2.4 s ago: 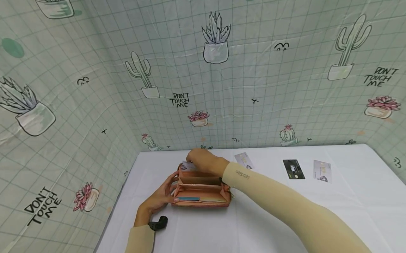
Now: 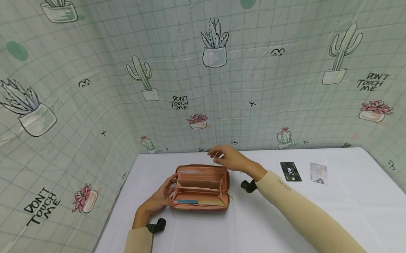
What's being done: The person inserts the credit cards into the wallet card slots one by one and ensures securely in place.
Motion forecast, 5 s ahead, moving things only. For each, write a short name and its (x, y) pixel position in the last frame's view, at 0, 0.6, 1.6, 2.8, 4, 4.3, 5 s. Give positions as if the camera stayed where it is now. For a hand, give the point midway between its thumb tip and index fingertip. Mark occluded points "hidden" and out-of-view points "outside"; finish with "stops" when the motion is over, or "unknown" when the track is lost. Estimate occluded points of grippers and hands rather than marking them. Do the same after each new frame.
silver credit card: (242, 164) (242, 164) (240, 164) (228, 158) (215, 164) (215, 165) (213, 169)
right hand: (212, 157) (246, 157) (244, 165) (235, 155) (221, 160) (220, 161) (216, 166)

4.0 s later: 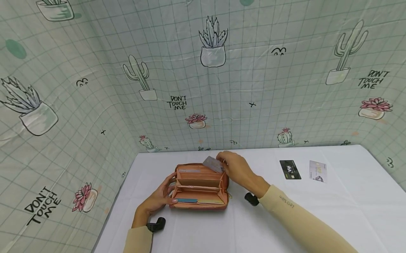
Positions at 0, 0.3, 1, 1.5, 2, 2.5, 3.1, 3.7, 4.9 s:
silver credit card: (214, 165) (213, 166) (211, 170) (210, 172) stops
right hand: (220, 162) (218, 163) (215, 167) (214, 171) (215, 173) (253, 158) (288, 162) (289, 166) (287, 167)

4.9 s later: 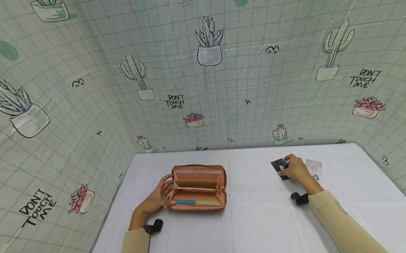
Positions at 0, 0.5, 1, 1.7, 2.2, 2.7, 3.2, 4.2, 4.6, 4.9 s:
black VIP card: (281, 168) (280, 169) (266, 162) (237, 159) (218, 160) (203, 161) (193, 164) (189, 166) stops
right hand: (283, 165) (282, 162) (268, 156) (241, 152) (223, 153) (207, 155) (197, 158) (193, 161) (190, 163) (188, 163)

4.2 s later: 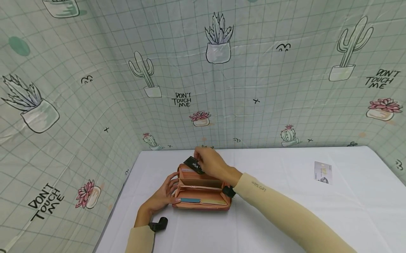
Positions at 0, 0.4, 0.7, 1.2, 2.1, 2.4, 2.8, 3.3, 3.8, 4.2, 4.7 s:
right hand: (199, 160) (196, 162) (194, 162) (192, 163) (192, 166) (191, 167) (191, 168) (192, 167) (191, 172) (192, 173) (217, 160)

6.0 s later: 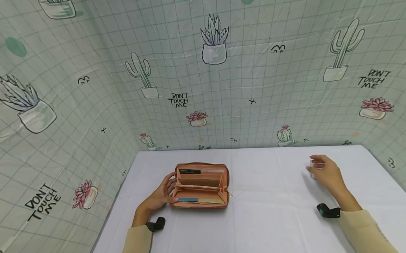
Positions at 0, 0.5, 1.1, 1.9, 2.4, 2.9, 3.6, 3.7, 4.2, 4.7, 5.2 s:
silver credit card: (317, 170) (319, 171) (318, 169) (316, 169) (307, 169) (301, 172) (270, 165) (265, 164) (241, 160) (221, 160) (213, 163)
right hand: (309, 161) (322, 165) (321, 167) (317, 166) (311, 167) (306, 168) (275, 161) (270, 160) (248, 156) (227, 156) (219, 160)

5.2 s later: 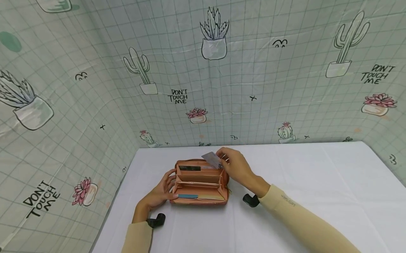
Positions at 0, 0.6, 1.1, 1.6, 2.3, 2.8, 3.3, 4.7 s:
silver credit card: (213, 160) (213, 162) (212, 164) (211, 165) (211, 166) stops
right hand: (219, 158) (219, 158) (217, 160) (214, 160) (213, 161) (211, 165) (213, 165) (215, 167)

